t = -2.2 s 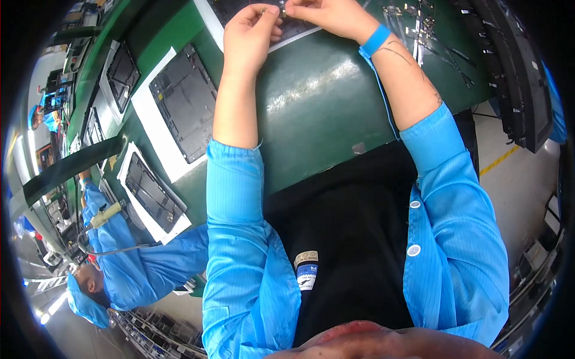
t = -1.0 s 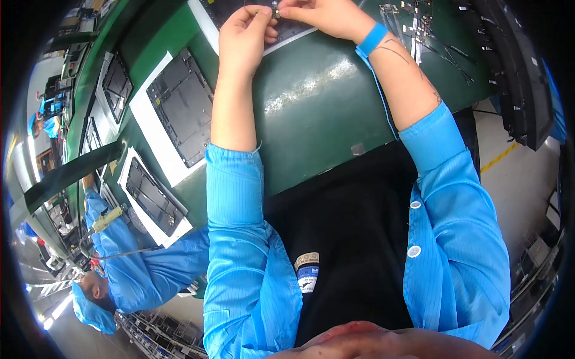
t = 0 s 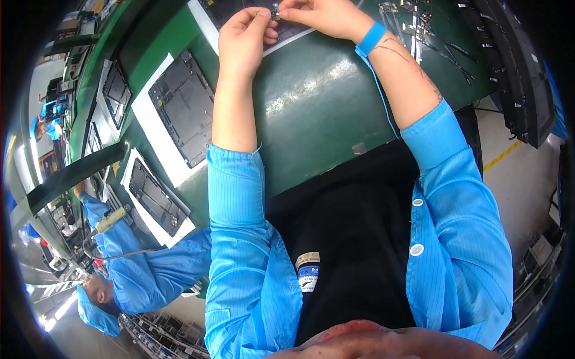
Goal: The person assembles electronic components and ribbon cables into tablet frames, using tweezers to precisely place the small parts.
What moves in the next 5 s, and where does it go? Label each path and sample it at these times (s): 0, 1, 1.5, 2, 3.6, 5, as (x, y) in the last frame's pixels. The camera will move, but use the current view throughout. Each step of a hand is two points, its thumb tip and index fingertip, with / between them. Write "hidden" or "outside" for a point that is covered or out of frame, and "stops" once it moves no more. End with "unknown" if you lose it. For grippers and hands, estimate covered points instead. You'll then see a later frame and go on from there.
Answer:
small circuit board with ribbon cable: (275, 13) (263, 23) (265, 21) (270, 24) (285, 33) (281, 36)
left hand: (266, 12)/(271, 13) (226, 16)/(221, 20) (233, 39)/(226, 49) (255, 25)/(249, 10) (282, 30)/(273, 30) (273, 35)/(264, 24)
right hand: (282, 13)/(279, 15) (289, 3)/(284, 2) (287, 20)/(288, 15) (289, 16)/(293, 14) (288, 7)/(288, 7) (287, 9)/(287, 10)

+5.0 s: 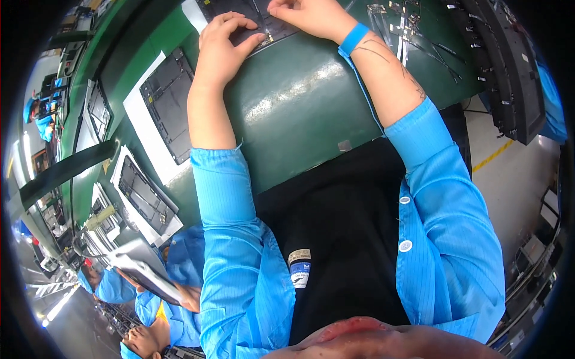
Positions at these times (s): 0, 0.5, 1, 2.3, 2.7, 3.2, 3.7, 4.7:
black tablet frame on white foam sheet: (247, 11) (247, 11) (247, 11) (214, 19) (150, 24) (144, 35) stops
black tablet frame on white foam sheet: hidden hidden hidden hidden outside outside outside (220, 20)
small circuit board with ribbon cable: (267, 38) (270, 38) (270, 37) (224, 43) hidden hidden hidden hidden
left hand: (259, 37)/(251, 26) (261, 38)/(255, 25) (264, 36)/(256, 25) (186, 31)/(195, 31) (138, 39)/(143, 44) outside outside (208, 41)/(200, 38)

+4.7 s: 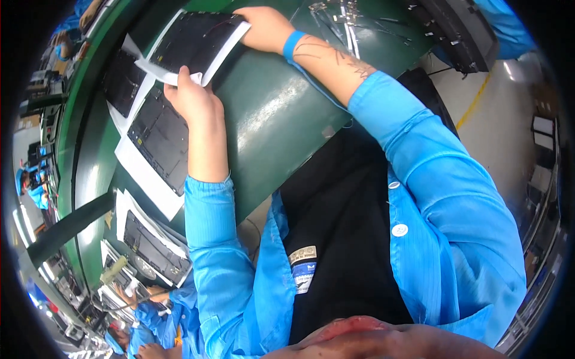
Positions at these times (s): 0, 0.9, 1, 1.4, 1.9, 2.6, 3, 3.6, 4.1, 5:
black tablet frame on white foam sheet: (195, 45) (203, 32) (202, 32) (207, 36) (211, 37) (216, 31) (213, 33) (217, 32) (227, 36) (227, 36)
left hand: (186, 69)/(177, 70) (185, 68)/(181, 63) (185, 67)/(180, 62) (187, 68)/(179, 63) (201, 61)/(190, 53) (209, 58)/(186, 55) (208, 58)/(188, 55) (211, 58)/(189, 55) (213, 60)/(192, 43) (254, 66)/(247, 66)
right hand: (231, 29)/(233, 23) (244, 54)/(247, 45) (243, 63)/(249, 52) (273, 97)/(262, 77) (289, 105)/(274, 86) (360, 135)/(361, 132) (374, 160)/(375, 159) (372, 148)/(367, 130) (374, 96)/(364, 94) outside

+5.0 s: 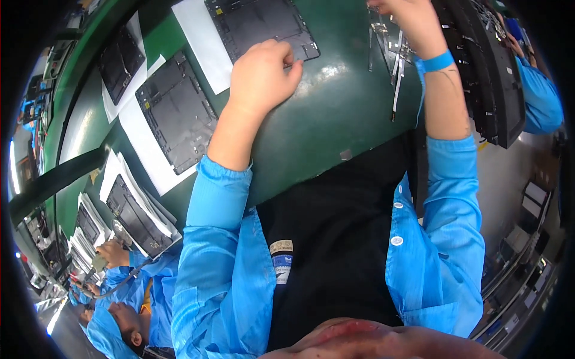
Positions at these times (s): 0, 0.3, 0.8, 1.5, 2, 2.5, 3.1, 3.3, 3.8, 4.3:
small circuit board with ribbon cable: hidden (282, 24) (257, 25) (289, 32) (293, 32) (294, 34) (297, 41) (297, 42) (290, 51) (282, 61)
left hand: (295, 64)/(287, 62) (283, 33)/(279, 26) (257, 28)/(258, 26) (280, 35)/(277, 31) (287, 33)/(287, 30) (287, 36)/(287, 34) (290, 40)/(290, 36) (292, 42)/(290, 37) (279, 26)/(277, 21) (236, 22)/(241, 19)
right hand: outside (286, 31)/(283, 34) (299, 34)/(300, 29) (306, 30)/(301, 26) (304, 34)/(303, 34) (303, 38)/(302, 35) (306, 40)/(304, 38) (306, 41)/(304, 39) (296, 26)/(294, 28) (288, 51)/(297, 46)

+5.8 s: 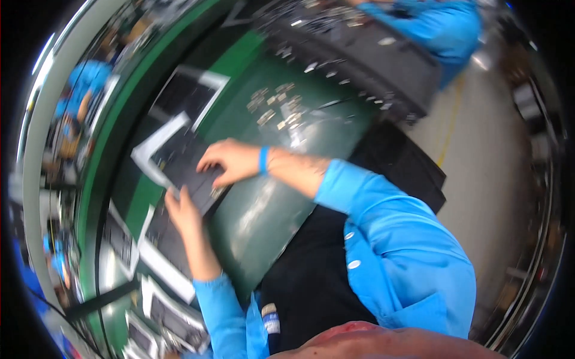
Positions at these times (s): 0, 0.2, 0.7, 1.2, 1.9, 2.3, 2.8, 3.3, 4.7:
black tablet frame on white foam sheet: (187, 167) (180, 183) (141, 176) (142, 188) stops
black tablet frame on white foam sheet: (184, 96) (184, 96) (184, 96) (184, 96) (179, 111) (194, 146) (194, 151) (194, 160) (194, 160)
small circuit board with ribbon cable: (217, 189) (218, 193) (156, 176) hidden hidden hidden hidden hidden hidden
left hand: (183, 187)/(174, 186) (181, 191)/(179, 186) (134, 184)/(136, 181) (167, 159)/(156, 151) (179, 140)/(176, 137) (201, 184)/(198, 183) (203, 190)/(203, 187) (214, 179)/(213, 176) (196, 167)/(198, 164)
right hand: (218, 185)/(203, 169) (217, 186)/(199, 169) (209, 166)/(198, 150) (211, 164)/(203, 154) (209, 152)/(205, 148) (216, 117)/(216, 114) (260, 95)/(260, 91) (257, 71)/(255, 66) (216, 157)/(220, 151)

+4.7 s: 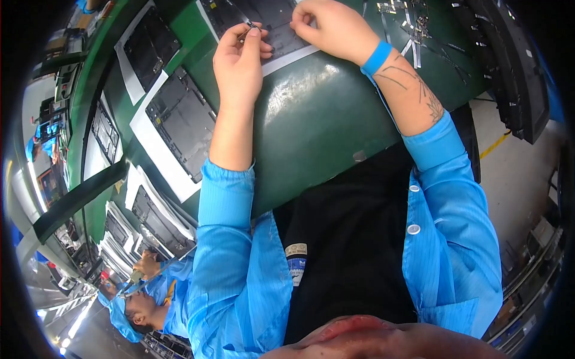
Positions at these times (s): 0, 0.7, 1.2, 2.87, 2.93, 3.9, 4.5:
small circuit board with ribbon cable: (251, 26) (277, 28) (279, 28) (285, 31) (285, 31) (290, 29) (291, 31)
left hand: (256, 30)/(259, 27) (276, 36)/(274, 29) (275, 35)/(274, 28) (278, 31)/(277, 27) (278, 31)/(277, 27) (286, 34)/(282, 29) (286, 35)/(284, 30)
right hand: (296, 26)/(303, 22) (290, 32)/(289, 31) (291, 35)/(291, 33) (295, 34)/(297, 32) stops

